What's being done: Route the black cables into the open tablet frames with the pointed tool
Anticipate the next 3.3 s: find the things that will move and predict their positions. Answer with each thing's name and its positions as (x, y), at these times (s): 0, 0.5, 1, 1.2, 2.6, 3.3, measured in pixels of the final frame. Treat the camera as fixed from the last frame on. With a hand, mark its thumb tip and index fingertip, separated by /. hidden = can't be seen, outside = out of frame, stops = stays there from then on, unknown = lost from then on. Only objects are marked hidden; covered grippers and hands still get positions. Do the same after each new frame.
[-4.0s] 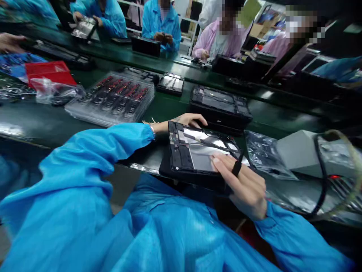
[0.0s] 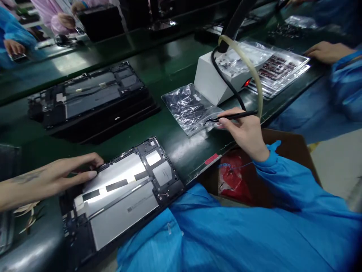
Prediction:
open black tablet frame: (120, 198) (120, 199) (120, 199) (124, 199) (119, 202) (106, 211)
black pointed tweezers: (233, 116) (227, 115) (227, 115) (247, 128) (147, 139) (117, 147)
left hand: (97, 167)/(104, 167) (107, 168)/(110, 167) (103, 165)/(111, 164) (128, 149)/(136, 141) (105, 167)/(113, 162) (109, 172)/(120, 164)
right hand: (219, 119)/(217, 117) (213, 117)/(213, 115) (214, 116)/(214, 115) (233, 129)/(229, 125) (107, 157)/(109, 154) (112, 157)/(114, 158)

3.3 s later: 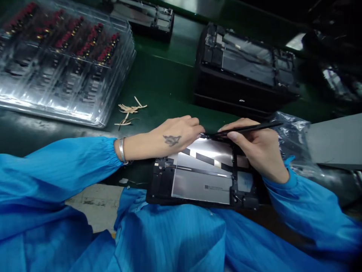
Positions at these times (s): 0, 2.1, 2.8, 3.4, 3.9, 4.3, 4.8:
black pointed tweezers: (246, 128) hidden (224, 127) (231, 122) (226, 136) (230, 125) (232, 121)
thin black flex cable: hidden hidden hidden (205, 111) (211, 122) (206, 130) (206, 103)
pale backing strip: hidden hidden hidden (203, 104) (217, 110) (143, 89) hidden
left hand: (199, 136)/(201, 134) (10, 19)/(20, 18) (88, 15)/(112, 28) (207, 165)/(208, 160) (201, 123)/(190, 126) (137, 91)/(135, 96) (198, 104)/(195, 110)

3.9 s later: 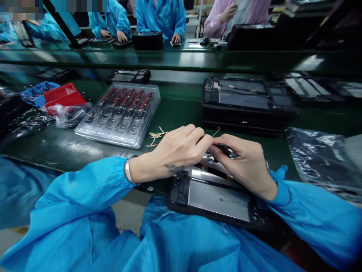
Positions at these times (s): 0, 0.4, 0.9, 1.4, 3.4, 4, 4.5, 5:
black pointed tweezers: (226, 150) (228, 142) (230, 139) (249, 127) (260, 140) (253, 134) (263, 151) (259, 162)
thin black flex cable: (214, 141) (210, 147) (208, 129) (225, 128) (205, 172) (225, 140) (227, 141) (230, 161)
pale backing strip: (216, 132) (166, 122) hidden hidden hidden hidden hidden hidden
left hand: (205, 142)/(199, 145) (163, 124)/(161, 127) (201, 130)/(202, 133) (222, 145)/(214, 140) (188, 180)/(185, 169) (229, 130)/(211, 141) (213, 148)/(211, 152) (210, 157)/(207, 160)
right hand: (210, 146)/(205, 149) (209, 144)/(209, 146) (208, 141)/(208, 143) (223, 130)/(223, 132) (232, 141)/(233, 145) (226, 134)/(224, 140) (235, 147)/(238, 155) (245, 162)/(245, 168)

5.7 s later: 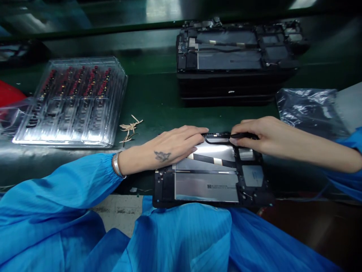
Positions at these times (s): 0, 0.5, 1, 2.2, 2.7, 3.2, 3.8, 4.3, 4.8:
open black tablet frame: (210, 169) (210, 169) (210, 169) (206, 168) (212, 164) (253, 147) outside (253, 140) outside
black pointed tweezers: (243, 136) (245, 136) (242, 138) (336, 213) (223, 226) hidden hidden hidden hidden
thin black flex cable: (216, 142) (217, 141) (218, 138) (242, 146) (242, 146) hidden hidden hidden hidden
left hand: (196, 149)/(202, 146) (194, 149)/(201, 145) (193, 147)/(207, 140) (213, 137)/(226, 134) (219, 132)/(215, 133) (240, 101)/(236, 96) (259, 103)/(201, 138) (204, 110)/(189, 131) (220, 99)/(212, 94)
right hand: (230, 139)/(230, 143) (230, 139)/(231, 142) (230, 140)/(236, 145) (341, 187)/(249, 183) (206, 216)/(196, 196) (300, 191)/(301, 182) unknown

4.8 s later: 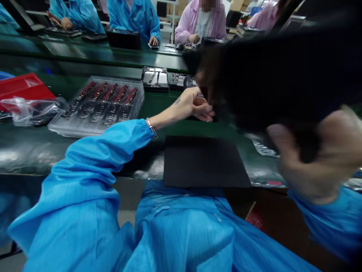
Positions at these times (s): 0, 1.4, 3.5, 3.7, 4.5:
open black tablet frame: (271, 83) (232, 56) (218, 90) stops
black pointed tweezers: hidden (244, 131) (229, 123) (250, 132) (325, 165)
black foam pad: (204, 162) (237, 77) hidden hidden hidden
left hand: (214, 110)/(211, 106) (197, 41)/(196, 27) unknown
right hand: (246, 137)/(256, 119) (220, 139)/(218, 134) (219, 127)/(219, 110) (258, 123)/(241, 107) (306, 159)/(305, 156)

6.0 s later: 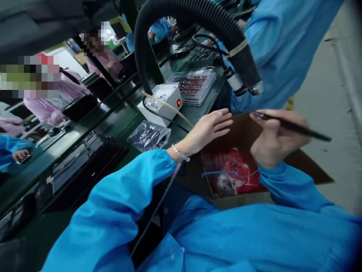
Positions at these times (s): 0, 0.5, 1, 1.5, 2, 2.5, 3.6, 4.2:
open black tablet frame: (153, 215) (153, 215) (129, 215) (126, 228) (120, 236) (113, 241) outside outside
black pointed tweezers: hidden (267, 104) (78, 192) (90, 194) (90, 198) (89, 198) hidden hidden
left hand: (221, 113)/(229, 109) (193, 120)/(204, 113) (99, 217)/(106, 207) (96, 222)/(109, 209) (97, 222)/(110, 210) (97, 222)/(110, 209) outside outside

